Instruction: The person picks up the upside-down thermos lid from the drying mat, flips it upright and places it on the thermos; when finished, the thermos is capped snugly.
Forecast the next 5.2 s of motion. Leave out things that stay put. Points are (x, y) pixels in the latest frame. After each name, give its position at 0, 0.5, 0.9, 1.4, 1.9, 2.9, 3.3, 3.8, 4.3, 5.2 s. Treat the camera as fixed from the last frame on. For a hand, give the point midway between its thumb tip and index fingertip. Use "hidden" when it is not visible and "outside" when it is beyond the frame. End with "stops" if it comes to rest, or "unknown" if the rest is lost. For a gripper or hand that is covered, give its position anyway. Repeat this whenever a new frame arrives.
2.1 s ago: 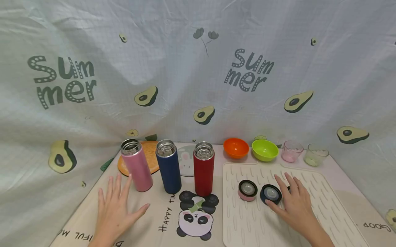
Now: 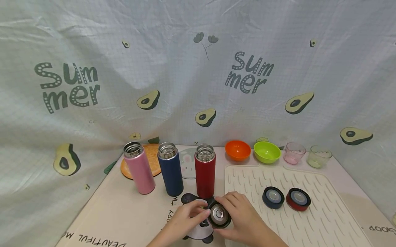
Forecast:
pink thermos lid: (218, 215) (214, 220) (207, 205) (208, 210) (213, 215) (179, 181) (149, 163) (129, 151) (130, 149) (131, 144)
left hand: (206, 207) (211, 212) (206, 205) (207, 215) (209, 221) (125, 161) (123, 158) (124, 155) (129, 157) (129, 160)
right hand: (211, 214) (206, 218) (209, 211) (209, 211) (208, 212) (175, 181) (144, 165) (125, 151) (127, 148) (128, 142)

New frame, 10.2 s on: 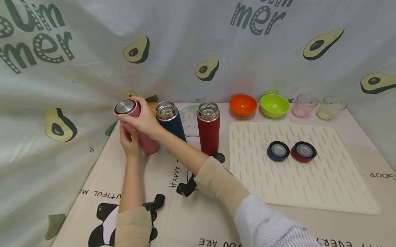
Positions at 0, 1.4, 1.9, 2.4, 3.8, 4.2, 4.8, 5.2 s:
right hand: (123, 107) (123, 105) (122, 107) (124, 109) (111, 110) (128, 124) (211, 117) (255, 124)

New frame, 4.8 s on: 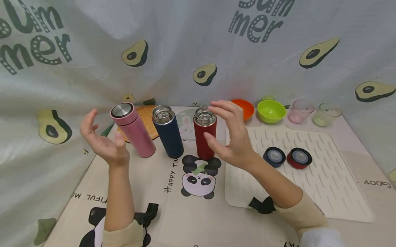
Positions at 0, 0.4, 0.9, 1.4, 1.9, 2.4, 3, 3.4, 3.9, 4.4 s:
navy blue thermos lid: (274, 156) (274, 157) (275, 157) (268, 158) (235, 172) (223, 179) (220, 171) (225, 178) (220, 167) (186, 133)
left hand: (105, 122) (176, 150) (209, 175) (212, 171) (221, 168) (222, 173) (218, 170) (224, 178) (199, 160) (158, 127)
right hand: (205, 122) (250, 129) (271, 156) (264, 158) (230, 172) (218, 177) (222, 165) (220, 174) (214, 165) (182, 132)

